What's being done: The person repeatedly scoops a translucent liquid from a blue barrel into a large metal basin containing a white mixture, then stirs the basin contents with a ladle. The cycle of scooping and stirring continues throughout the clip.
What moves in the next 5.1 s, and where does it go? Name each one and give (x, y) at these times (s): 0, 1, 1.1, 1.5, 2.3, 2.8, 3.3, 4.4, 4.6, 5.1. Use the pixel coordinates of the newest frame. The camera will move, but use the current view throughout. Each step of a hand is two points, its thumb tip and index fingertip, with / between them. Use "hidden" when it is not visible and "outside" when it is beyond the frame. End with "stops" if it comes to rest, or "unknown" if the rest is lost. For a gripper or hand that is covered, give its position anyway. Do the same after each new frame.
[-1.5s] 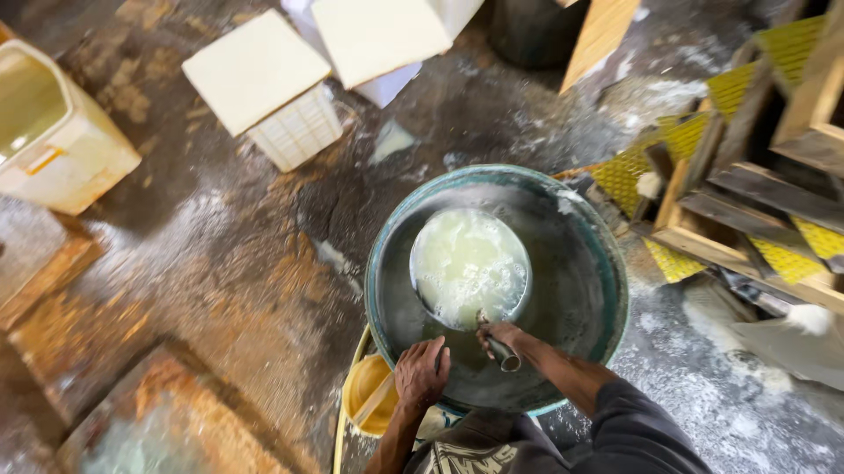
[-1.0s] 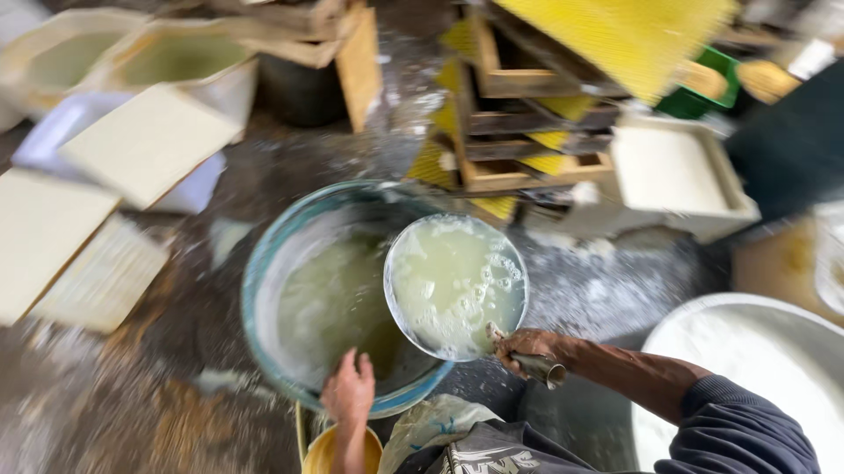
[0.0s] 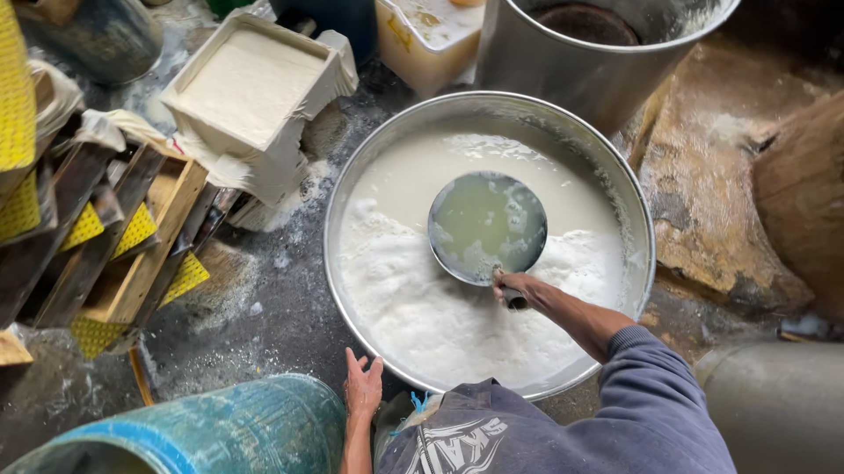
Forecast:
large metal ladle with a short handle: (487, 230) (612, 224) (621, 222) (506, 200) (442, 227) (553, 261) (545, 248) (447, 235) (484, 246) (559, 280)
left hand: (377, 360)/(345, 349) (375, 343)/(343, 333) (374, 344)/(343, 334) (377, 347)/(346, 339) (374, 351)/(339, 343) (382, 345)/(349, 336) (379, 351)/(345, 342) (376, 359)/(341, 349) (379, 355)/(344, 347) (381, 352)/(347, 345)
right hand: (493, 285)/(494, 289) (625, 279)/(635, 276) (630, 273)/(649, 267) (521, 237)/(528, 232) (471, 246)/(474, 216) (580, 286)/(586, 267) (557, 302)/(561, 296) (475, 251)/(479, 223) (513, 263)/(520, 235) (587, 328)/(596, 314)

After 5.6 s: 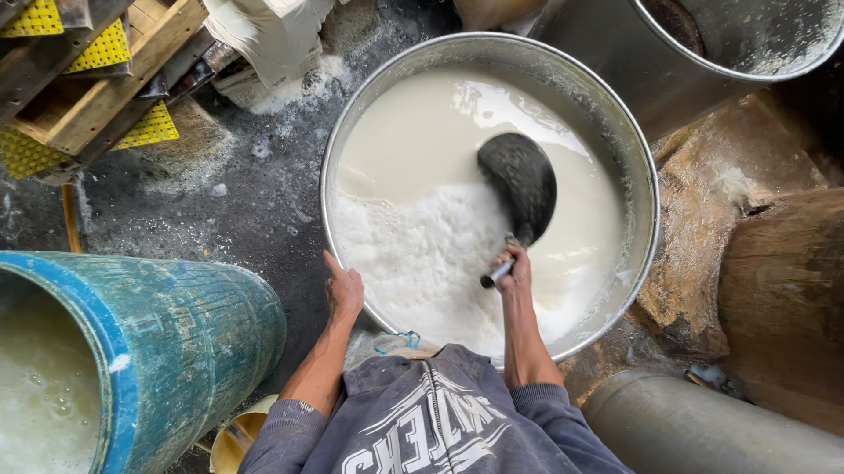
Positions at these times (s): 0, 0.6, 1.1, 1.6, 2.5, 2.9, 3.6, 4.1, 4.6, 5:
large metal ladle with a short handle: (518, 187) (417, 127) (486, 194) (552, 261) (489, 120) (439, 150) (556, 234) (547, 248) (489, 142) (430, 148)
right hand: (509, 241)/(513, 243) (452, 166)/(458, 143) (515, 223)/(526, 195) (566, 304)/(576, 295) (498, 174)/(501, 167) (470, 174)/(485, 144) (570, 265)/(594, 246) (543, 296)/(556, 288) (498, 197)/(507, 186) (460, 177)/(471, 151)

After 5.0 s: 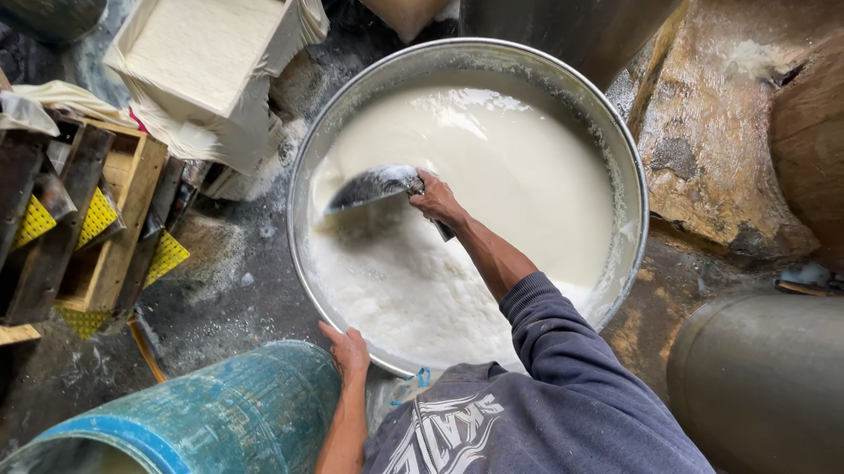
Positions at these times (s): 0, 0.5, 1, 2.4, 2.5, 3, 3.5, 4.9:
large metal ladle with a short handle: (377, 187) (446, 233) (488, 284) outside outside outside outside (487, 187)
left hand: (351, 331)/(316, 324) (356, 320)/(321, 314) (266, 386)/(242, 375) outside outside outside outside (382, 366)/(370, 345)
right hand: (415, 200)/(417, 171) (470, 242)/(470, 218) (517, 291)/(520, 272) (106, 463)/(102, 443) (128, 451)/(131, 434) outside outside (483, 242)/(481, 241)

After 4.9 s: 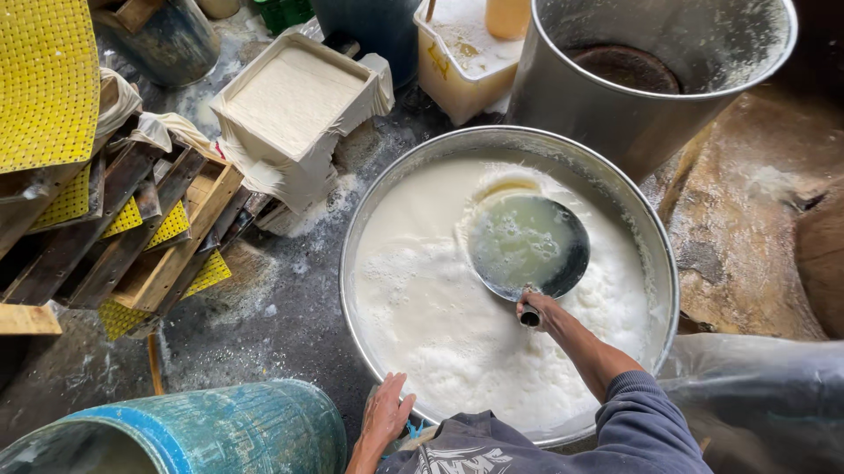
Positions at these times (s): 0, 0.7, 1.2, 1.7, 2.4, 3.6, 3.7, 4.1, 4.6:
large metal ladle with a short handle: (527, 249) (564, 250) (277, 272) outside outside (344, 333) (371, 311) (476, 243) (526, 244)
left hand: (412, 397)/(401, 375) (249, 426)/(232, 412) outside outside outside outside outside (348, 372)/(328, 357) (376, 378)/(361, 354)
right hand: (516, 298)/(515, 297) (565, 303)/(572, 312) (290, 360)/(290, 358) outside outside (391, 378)/(396, 389) (411, 360)/(416, 370) (471, 287)/(474, 296) (514, 283)/(510, 293)

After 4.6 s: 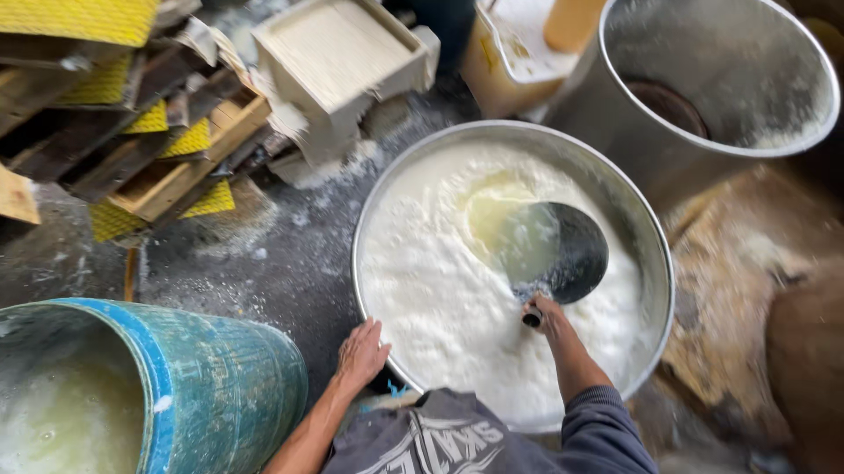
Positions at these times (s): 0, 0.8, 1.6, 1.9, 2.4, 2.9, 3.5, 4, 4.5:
large metal ladle with a short handle: (551, 254) (580, 263) (462, 222) (503, 253) (600, 310) (554, 242) (457, 192) (530, 261) (589, 310)
left hand: (387, 348)/(376, 322) (390, 363)/(373, 320) (385, 372)/(363, 327) (393, 364)/(370, 318) (399, 359)/(377, 312) (392, 360)/(371, 313) (391, 362)/(370, 317) (395, 364)/(373, 316) (401, 359)/(377, 312)
right hand: (531, 288)/(525, 297) (577, 302)/(582, 302) (486, 244)/(499, 221) (525, 275)/(543, 248) (614, 361)/(625, 352) (551, 289)/(551, 293) (487, 221)/(501, 200) (556, 286)/(565, 265) (614, 365)/(632, 349)

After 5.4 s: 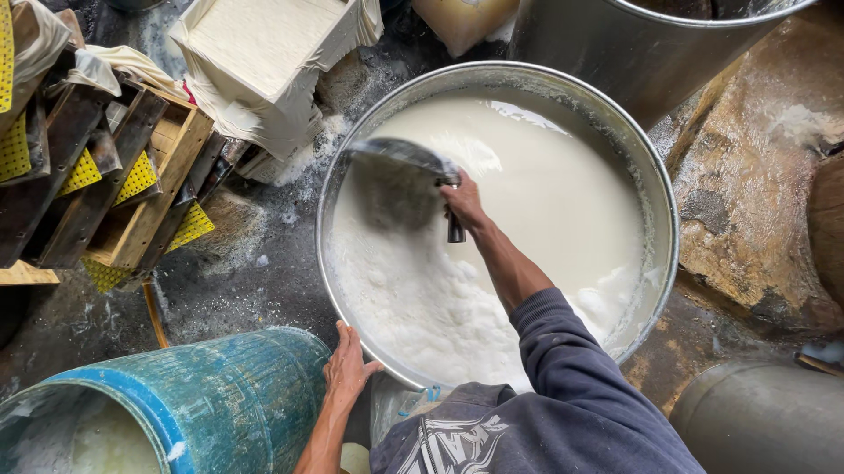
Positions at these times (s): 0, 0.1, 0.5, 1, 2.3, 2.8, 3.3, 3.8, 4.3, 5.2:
large metal ladle with a short handle: (402, 158) (395, 176) (460, 211) (568, 254) (419, 198) (501, 228) (577, 260) (511, 208) (414, 167) (559, 243)
right hand: (443, 190)/(446, 171) (436, 196)/(442, 170) (492, 230)/(493, 195) (600, 290)/(610, 268) (451, 210)/(454, 179) (536, 245)/(538, 210) (613, 304)/(623, 281) (528, 262)/(533, 254) (457, 197)/(458, 178) (598, 273)/(614, 245)

